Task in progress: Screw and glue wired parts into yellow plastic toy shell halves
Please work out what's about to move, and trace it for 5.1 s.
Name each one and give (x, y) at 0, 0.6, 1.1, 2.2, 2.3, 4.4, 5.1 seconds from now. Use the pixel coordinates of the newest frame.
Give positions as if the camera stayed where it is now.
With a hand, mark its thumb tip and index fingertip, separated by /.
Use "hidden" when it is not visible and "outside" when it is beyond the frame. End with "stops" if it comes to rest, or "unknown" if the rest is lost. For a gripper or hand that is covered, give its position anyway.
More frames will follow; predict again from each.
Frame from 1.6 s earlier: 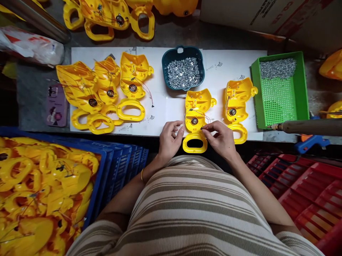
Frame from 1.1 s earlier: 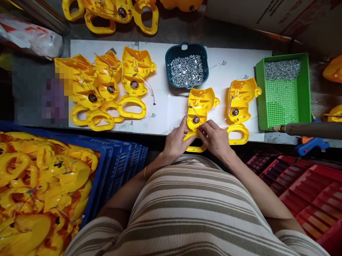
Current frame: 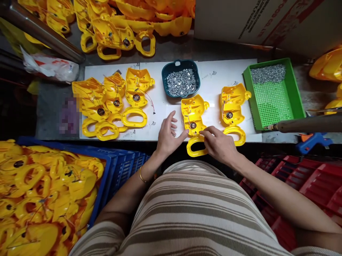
yellow toy shell half with ring handle: (194, 124) (196, 125) (197, 126) (196, 126) (196, 129) (188, 134) (194, 131)
grey electric screwdriver: (311, 125) (311, 125) (311, 125) (311, 125) (311, 125) outside outside
left hand: (187, 132)/(177, 112) (187, 117)/(190, 113) (190, 119)/(191, 110) (196, 118)/(197, 113) (194, 119)/(196, 114) (193, 118)/(193, 117) (200, 116)/(199, 114)
right hand: (205, 139)/(199, 132) (195, 119)/(192, 117) (194, 115)/(193, 115) (198, 115)/(198, 118) (199, 115)/(197, 114) (303, 118)/(309, 107) outside

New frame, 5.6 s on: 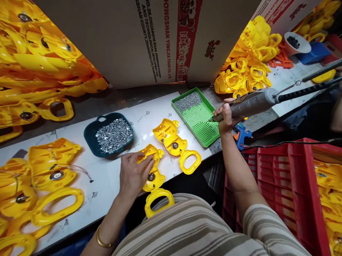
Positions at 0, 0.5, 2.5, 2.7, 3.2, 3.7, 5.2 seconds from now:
yellow toy shell half with ring handle: (152, 176) (152, 176) (149, 179) (145, 180) (147, 175) stops
grey electric screwdriver: (249, 105) (247, 103) hidden (219, 131) (237, 129) (247, 128) (277, 128)
left hand: (152, 160)/(152, 157) (152, 160)/(152, 157) (152, 162)/(153, 161) (148, 159)/(150, 156) (167, 144)/(160, 143) (162, 138)/(164, 136) (179, 137)/(181, 132)

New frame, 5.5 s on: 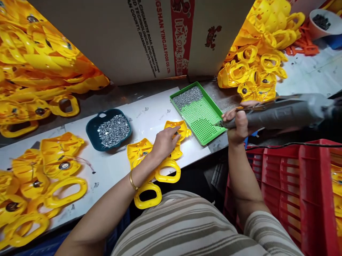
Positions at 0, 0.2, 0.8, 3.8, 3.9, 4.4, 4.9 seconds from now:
yellow toy shell half with ring handle: (142, 168) (142, 168) (142, 168) (142, 168) (142, 168) (142, 174) (147, 158)
grey electric screwdriver: (278, 115) (262, 106) (258, 101) (187, 110) (186, 111) (221, 128) (231, 149)
left hand: (179, 135)/(180, 127) (178, 134)/(177, 131) (177, 134)/(175, 134) (175, 130)/(178, 130) (175, 130)/(177, 131) (157, 168)/(158, 149) (156, 156)/(154, 139)
right hand: (240, 111)/(241, 106) (233, 105)/(233, 101) (229, 103)/(230, 100) (163, 128)/(171, 125) (163, 129)/(170, 125) (194, 138)/(199, 122) (200, 156)/(203, 141)

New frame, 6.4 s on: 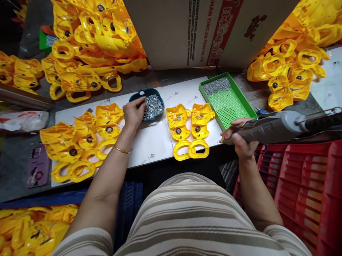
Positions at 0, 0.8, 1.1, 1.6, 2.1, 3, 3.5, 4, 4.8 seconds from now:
grey electric screwdriver: (270, 129) (279, 130) (271, 131) (266, 132) (263, 131) (249, 113) (244, 112) (252, 115) (271, 121)
left hand: (145, 104)/(146, 97) (201, 149)/(201, 136) (202, 150)/(202, 137) (203, 149)/(203, 138) (203, 149)/(204, 140) (201, 157)/(204, 143) (202, 157)/(204, 143) (206, 160)/(204, 146) (160, 106)/(154, 105)
right hand: (232, 134)/(234, 123) (239, 140)/(232, 126) (231, 139)/(226, 130) (230, 139)/(227, 128) (223, 141)/(222, 131) (217, 120)/(220, 111) (214, 120)/(216, 113) unknown

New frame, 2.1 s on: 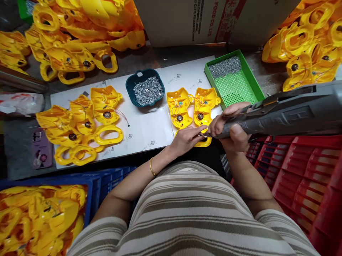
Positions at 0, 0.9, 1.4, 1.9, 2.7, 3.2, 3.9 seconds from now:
grey electric screwdriver: (283, 116) (263, 96) (256, 95) (267, 98) (293, 105) (284, 107) (272, 108)
left hand: (205, 138)/(207, 128) (202, 146)/(206, 131) (203, 146)/(206, 131) (207, 149)/(206, 134) (159, 90)/(153, 90) (196, 128)/(194, 128) (199, 134)/(197, 133)
right hand: (230, 127)/(230, 116) (224, 105)/(228, 95) (220, 105)/(222, 97) unknown

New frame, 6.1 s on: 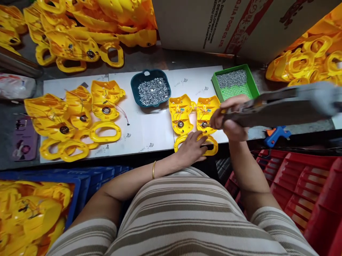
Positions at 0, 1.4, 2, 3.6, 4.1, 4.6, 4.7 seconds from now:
grey electric screwdriver: (281, 110) (294, 130) (278, 130) (239, 108) (227, 112) (256, 95) (266, 103)
left hand: (207, 159)/(207, 151) (150, 87)/(153, 83) (194, 141)/(197, 130) (191, 140)/(179, 120) (191, 140)/(180, 121) (192, 140)/(180, 122) (185, 131)/(175, 116)
right hand: (220, 121)/(219, 108) (244, 134)/(248, 122) (230, 139)/(227, 126) (200, 121)/(200, 109) (191, 123)/(191, 114) (209, 120)/(204, 104) (228, 125)/(223, 108)

